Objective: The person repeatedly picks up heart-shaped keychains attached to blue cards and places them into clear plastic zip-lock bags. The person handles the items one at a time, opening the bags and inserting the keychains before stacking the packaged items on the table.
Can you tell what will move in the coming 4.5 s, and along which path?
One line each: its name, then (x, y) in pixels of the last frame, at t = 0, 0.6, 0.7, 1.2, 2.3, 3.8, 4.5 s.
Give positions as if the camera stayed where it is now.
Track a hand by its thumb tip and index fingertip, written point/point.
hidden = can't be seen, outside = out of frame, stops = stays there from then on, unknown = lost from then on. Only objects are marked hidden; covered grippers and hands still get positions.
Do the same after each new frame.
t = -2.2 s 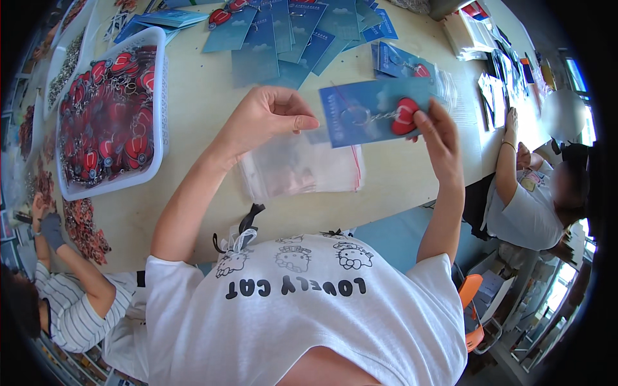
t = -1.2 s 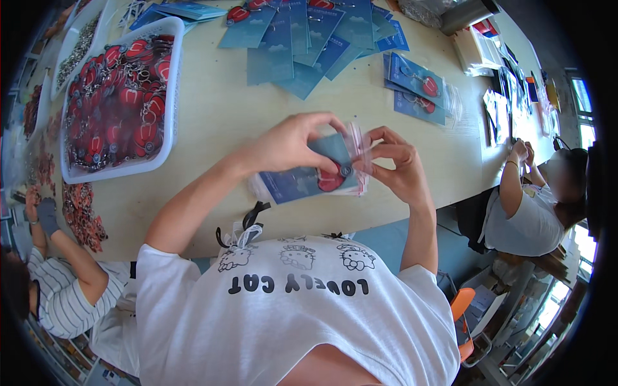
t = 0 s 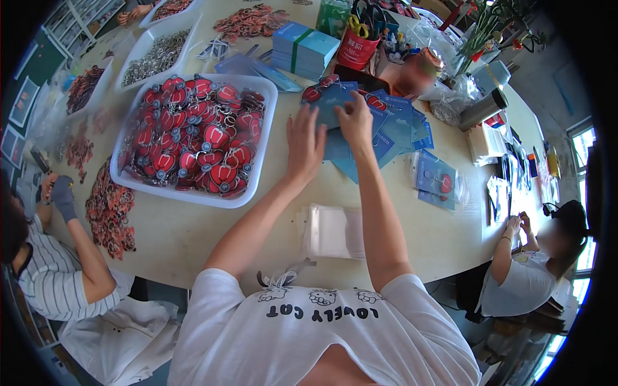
blue card with heart keychain: (338, 104) (391, 120) (383, 129) (372, 137) (421, 195) (406, 210) (389, 219)
left hand: (326, 130)/(313, 109) (375, 120)/(377, 110) (386, 131)/(385, 128) (366, 137)/(366, 145) (359, 216)/(357, 209) (362, 201)/(362, 201) (355, 225)/(359, 218)
right hand: (338, 108)/(354, 95) (407, 133)/(406, 117) (403, 142)/(399, 126) (385, 165)/(398, 159) (441, 214)/(435, 207) (435, 207)/(432, 210) (416, 213)/(416, 211)

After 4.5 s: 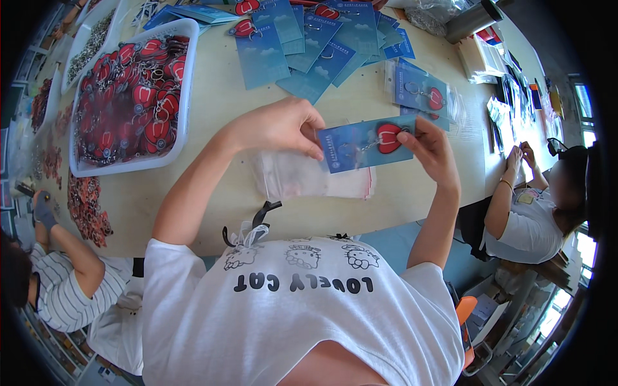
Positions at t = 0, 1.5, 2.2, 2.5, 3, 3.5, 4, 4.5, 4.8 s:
blue card with heart keychain: (367, 144) (339, 140) (420, 98) stops
clear plastic bag: (304, 164) (336, 142) (422, 98) stops
blue card with heart keychain: (261, 56) (261, 56) (254, 47) (256, 25) (305, 22) (296, 28) (290, 39) (419, 85) (405, 108)
clear plastic bag: hidden (312, 170) (312, 170) (312, 170) (312, 170) (312, 170) (312, 170) (326, 167) (318, 165)
left hand: (318, 157)/(323, 147) (378, 125)/(373, 94) (284, 90)/(273, 64) (258, 74)/(249, 56) (307, 50)/(305, 44) (295, 40)/(297, 34) (301, 53)/(291, 36) (327, 146)/(323, 122) (320, 142)/(313, 136)
right hand: (398, 135)/(397, 133) (393, 142)/(392, 132) (267, 46)/(289, 30) (272, 22)/(280, 12) (333, 8)/(314, 2) (299, 77)/(327, 53) (339, 97)/(338, 72) (434, 115)/(430, 109) (426, 130)/(421, 125)

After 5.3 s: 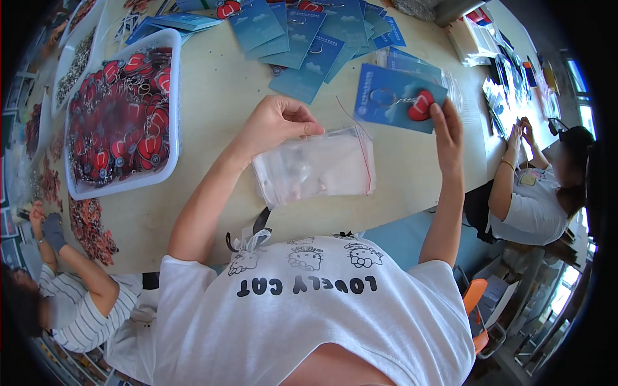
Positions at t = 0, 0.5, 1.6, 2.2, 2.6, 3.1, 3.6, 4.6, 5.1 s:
blue card with heart keychain: (400, 98) (343, 140) (406, 88) (402, 94) stops
clear plastic bag: (311, 159) (328, 148) (408, 88) (405, 94) stops
blue card with heart keychain: (256, 26) (256, 26) (256, 26) (273, 13) (299, 12) (349, 40) (408, 85) (391, 115) (379, 121)
clear plastic bag: hidden hidden (314, 167) (314, 167) (314, 167) (314, 167) (319, 167) (304, 160) (298, 160)
left hand: (320, 131)/(314, 129) (340, 144)/(334, 139) (273, 44)/(250, 25) (242, 44)/(244, 36) (269, 17)/(287, 14) (335, 83)/(321, 76) (322, 151)/(316, 134) (296, 136)/(292, 133) (303, 140)/(309, 133)
right hand: (429, 106)/(423, 104) (378, 129)/(378, 124) (438, 77)/(446, 76) outside outside (388, 76)/(383, 72) (427, 117)/(423, 103) (423, 130)/(418, 134) (406, 132)/(404, 137)

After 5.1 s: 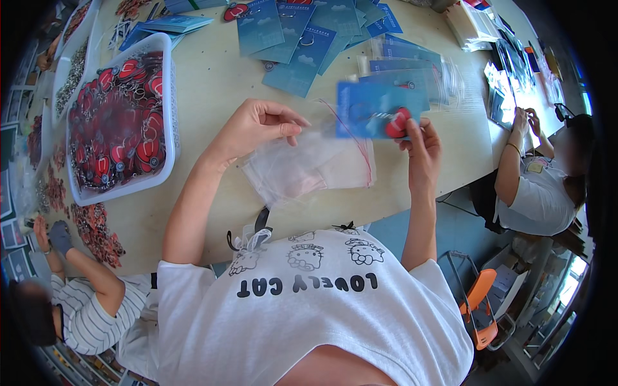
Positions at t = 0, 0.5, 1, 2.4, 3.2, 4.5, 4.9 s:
blue card with heart keychain: (379, 111) (390, 112) (385, 104) (316, 146) (332, 139) (427, 38) (422, 43)
clear plastic bag: (295, 154) (292, 160) (292, 158) (305, 153) (329, 141) (429, 40) (424, 45)
left hand: (299, 134)/(305, 127) (299, 140)/(299, 129) (307, 126)/(307, 125) (322, 149)/(322, 127) (357, 138)/(356, 115) (270, 46)/(253, 22) (263, 66)/(247, 44)
right hand: (406, 121)/(405, 126) (420, 122)/(419, 127) (426, 113)/(424, 116) (363, 142)/(365, 140) (384, 126)/(386, 105) (421, 25)/(452, 18) (264, 7)/outside

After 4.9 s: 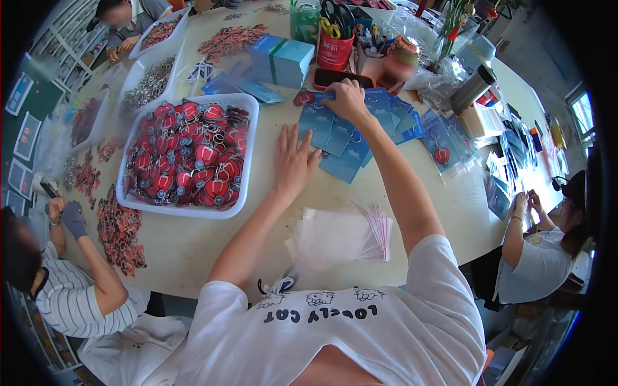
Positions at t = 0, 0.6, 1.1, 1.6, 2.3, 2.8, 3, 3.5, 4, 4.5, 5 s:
blue card with heart keychain: (318, 120) (348, 119) (403, 152) (398, 186) (403, 186) (382, 203) (371, 210) (386, 210) (357, 218) (339, 227) (426, 161)
clear plastic bag: (338, 236) (338, 236) (344, 239) (329, 233) (334, 229) (333, 231) (332, 234) (336, 231) (342, 227) (338, 229) (426, 161)
left hand: (317, 151)/(309, 129) (348, 129)/(348, 116) (343, 211)/(334, 199) (342, 219)/(341, 207) (348, 212)/(350, 204) (351, 214)/(347, 208) (343, 229)/(347, 221) (351, 223)/(350, 221) (363, 227)/(361, 221) (371, 232)/(379, 208) (346, 137)/(333, 104)
right hand: (325, 100)/(333, 91) (359, 95)/(354, 78) (422, 174)/(418, 176) (427, 186)/(421, 179) (437, 176)/(430, 173) (412, 187)/(405, 187) (402, 194)/(398, 191) (414, 201)/(417, 192) (383, 218)/(387, 208) (377, 221)/(379, 215) (445, 193)/(448, 191)

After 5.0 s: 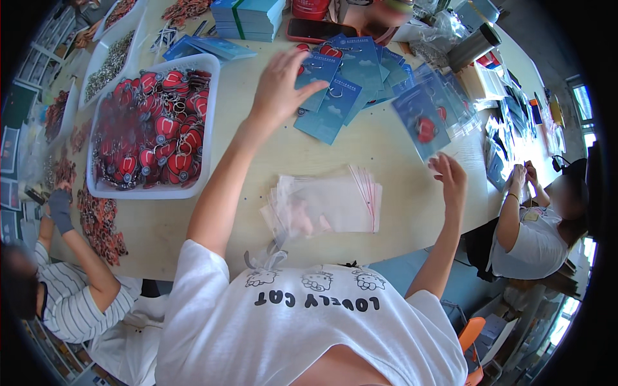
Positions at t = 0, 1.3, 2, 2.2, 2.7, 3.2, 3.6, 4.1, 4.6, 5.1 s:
blue card with heart keychain: (315, 80) (347, 85) (402, 142) (397, 136) (393, 132) (399, 137) (381, 167) (346, 176) (335, 197) (420, 113)
clear plastic bag: (326, 203) (326, 203) (324, 198) (320, 195) (318, 191) (321, 180) (324, 189) (333, 185) (332, 198) (420, 115)
left hand: (327, 91)/(310, 54) (357, 115)/(348, 100) (318, 181)/(316, 178) (317, 178)/(319, 174) (316, 171)/(313, 171) (326, 167)/(320, 169) (335, 170)/(331, 169) (336, 188)/(338, 166) (357, 190)/(363, 167) (313, 87)/(307, 68)
right hand: (442, 157)/(446, 155) (373, 122)/(363, 109) (428, 158)/(419, 147) (428, 149)/(418, 140) (425, 145)/(415, 135) (429, 145)/(421, 129) (413, 161)/(406, 149) (378, 166)/(380, 155) (391, 175)/(387, 162) (395, 146)/(396, 161)

